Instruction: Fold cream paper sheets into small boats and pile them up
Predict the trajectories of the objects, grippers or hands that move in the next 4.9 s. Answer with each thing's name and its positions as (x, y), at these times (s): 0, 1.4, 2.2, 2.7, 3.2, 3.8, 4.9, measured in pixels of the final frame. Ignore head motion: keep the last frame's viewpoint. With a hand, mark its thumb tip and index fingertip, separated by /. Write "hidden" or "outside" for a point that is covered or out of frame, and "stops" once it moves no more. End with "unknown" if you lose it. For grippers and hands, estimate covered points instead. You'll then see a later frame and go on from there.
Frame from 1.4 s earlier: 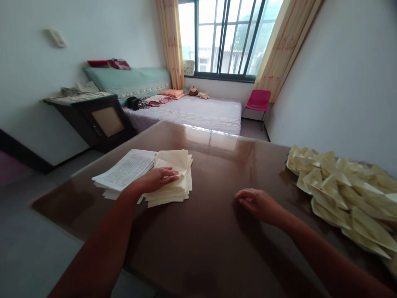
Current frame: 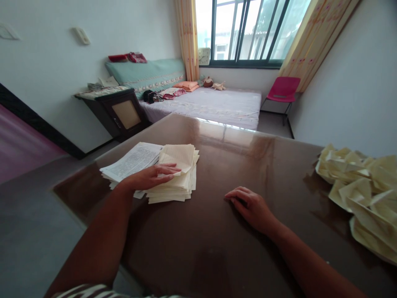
cream paper sheet: (176, 165) (175, 164) (234, 170) (241, 165) (240, 178) (252, 175) (251, 174)
cream paper sheet: hidden hidden (202, 173) (200, 173) (176, 161) (172, 166) (172, 166)
left hand: (173, 178)/(182, 176) (178, 174)/(172, 176) (249, 192)/(247, 192) (185, 173)/(203, 163) (179, 195)/(195, 174) (238, 181)/(240, 169) (238, 175)/(241, 173)
right hand: (232, 199)/(227, 200) (232, 200)/(227, 200) (244, 192)/(235, 187) (255, 179)/(252, 178) (259, 190)/(252, 187) (268, 183)/(266, 187) (267, 178)/(271, 170)

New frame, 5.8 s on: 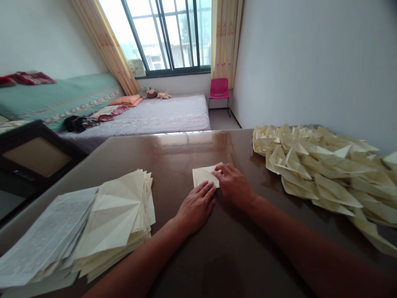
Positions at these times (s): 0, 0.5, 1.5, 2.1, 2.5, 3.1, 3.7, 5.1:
cream paper sheet: (207, 176) (211, 176) (205, 180) (211, 185) stops
left hand: (215, 201)/(219, 188) (209, 198)/(211, 189) (201, 193)/(205, 187) (203, 200)/(205, 200) (201, 200)/(202, 200) (201, 195)/(202, 190) (209, 208)/(212, 189) (204, 209)/(210, 192)
right hand: (219, 182)/(213, 174) (227, 194)/(224, 191) (211, 193)/(209, 191) (219, 187)/(220, 191) (214, 179)/(219, 181) (214, 179)/(220, 181) (214, 178)/(217, 180) (206, 215)/(210, 182)

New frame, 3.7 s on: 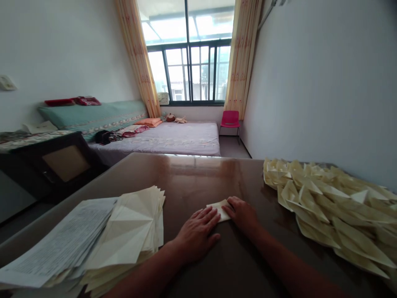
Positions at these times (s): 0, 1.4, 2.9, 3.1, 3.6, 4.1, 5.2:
cream paper sheet: (220, 210) (219, 211) (217, 209) (216, 210) (215, 209) (216, 208) (221, 200)
left hand: (220, 237)/(223, 216) (214, 237)/(221, 219) (209, 216)/(213, 208) (211, 218)/(215, 216) (209, 212)/(210, 213) stops
right hand: (225, 205)/(227, 208) (216, 244)/(221, 209) (226, 214)/(219, 210) (221, 218)/(215, 214) (223, 210)/(218, 211) (221, 216)/(217, 201) (227, 208)/(220, 196)

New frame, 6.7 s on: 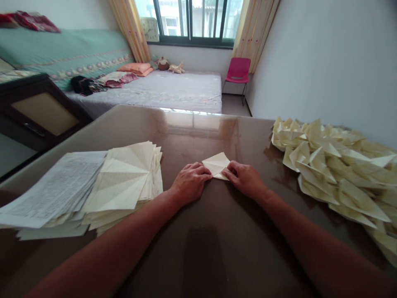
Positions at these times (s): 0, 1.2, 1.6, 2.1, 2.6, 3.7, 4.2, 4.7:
cream paper sheet: (216, 166) (217, 166) (216, 166) (219, 164) (217, 174) (222, 171) stops
left hand: (207, 179)/(214, 179) (211, 184)/(217, 179) (210, 184)/(218, 179) (211, 180)/(217, 174) (216, 191)/(219, 189) (219, 175)/(216, 177) (219, 173)/(216, 175) (218, 173)/(215, 173)
right hand: (224, 171)/(229, 174) (225, 172)/(230, 174) (224, 176)/(222, 174) (228, 175)/(225, 174) (229, 172)/(221, 173) (227, 177)/(223, 178) stops

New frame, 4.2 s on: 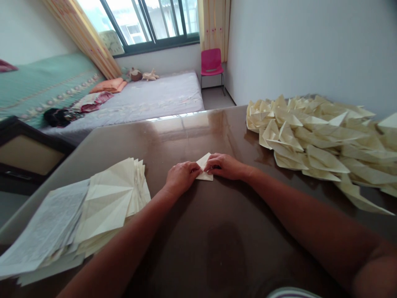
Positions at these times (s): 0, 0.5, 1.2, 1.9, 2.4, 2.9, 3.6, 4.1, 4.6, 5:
cream paper sheet: (205, 167) (204, 168) (204, 167) (202, 168) (203, 167) (203, 167) (199, 172) (199, 180) (208, 177) (207, 173)
left hand: (200, 171)/(199, 173) (200, 171)/(198, 172) (199, 170)/(196, 170) (196, 169)/(199, 168) (199, 174)/(201, 176) (197, 173)/(200, 172) (198, 178)/(199, 162) (197, 172)/(199, 166) (199, 173)/(202, 163) (197, 171)/(202, 167)
right hand: (209, 173)/(206, 175) (209, 173)/(206, 174) (209, 173)/(206, 172) (206, 182)/(203, 177) (206, 182)/(204, 177) (207, 178)/(204, 177) (208, 177)/(204, 157) (203, 171)/(203, 170) (206, 163)/(205, 162) (206, 161)/(207, 160)

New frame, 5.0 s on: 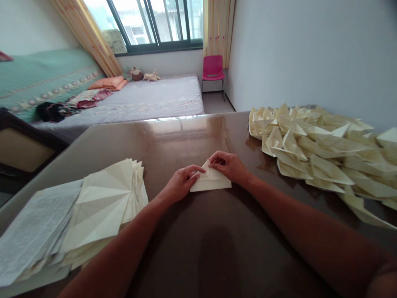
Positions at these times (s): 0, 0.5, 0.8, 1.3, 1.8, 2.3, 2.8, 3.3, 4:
cream paper sheet: (210, 178) (203, 169) (202, 174) (202, 174) (201, 173) (201, 173) (201, 173) (197, 171) (200, 170)
left hand: (200, 176)/(204, 172) (196, 173)/(200, 166) (201, 188)/(200, 171) (196, 188)/(202, 171) (197, 185)/(200, 169) (197, 184)/(202, 171) (195, 186)/(201, 170) (197, 184)/(199, 171) (196, 180)/(200, 178)
right hand: (210, 165)/(211, 164) (209, 184)/(201, 166) (211, 185)/(202, 170) (209, 188)/(200, 171) (208, 186)/(199, 170) (209, 185)/(200, 170) (208, 185)/(200, 171) (208, 178)/(204, 176) (206, 180)/(204, 178)

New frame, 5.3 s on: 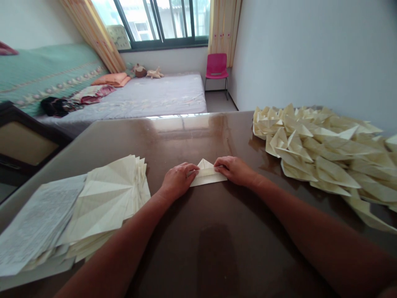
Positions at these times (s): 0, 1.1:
left hand: (198, 171)/(199, 171) (203, 184)/(206, 177)
right hand: (216, 168)/(216, 170) (220, 180)/(216, 178)

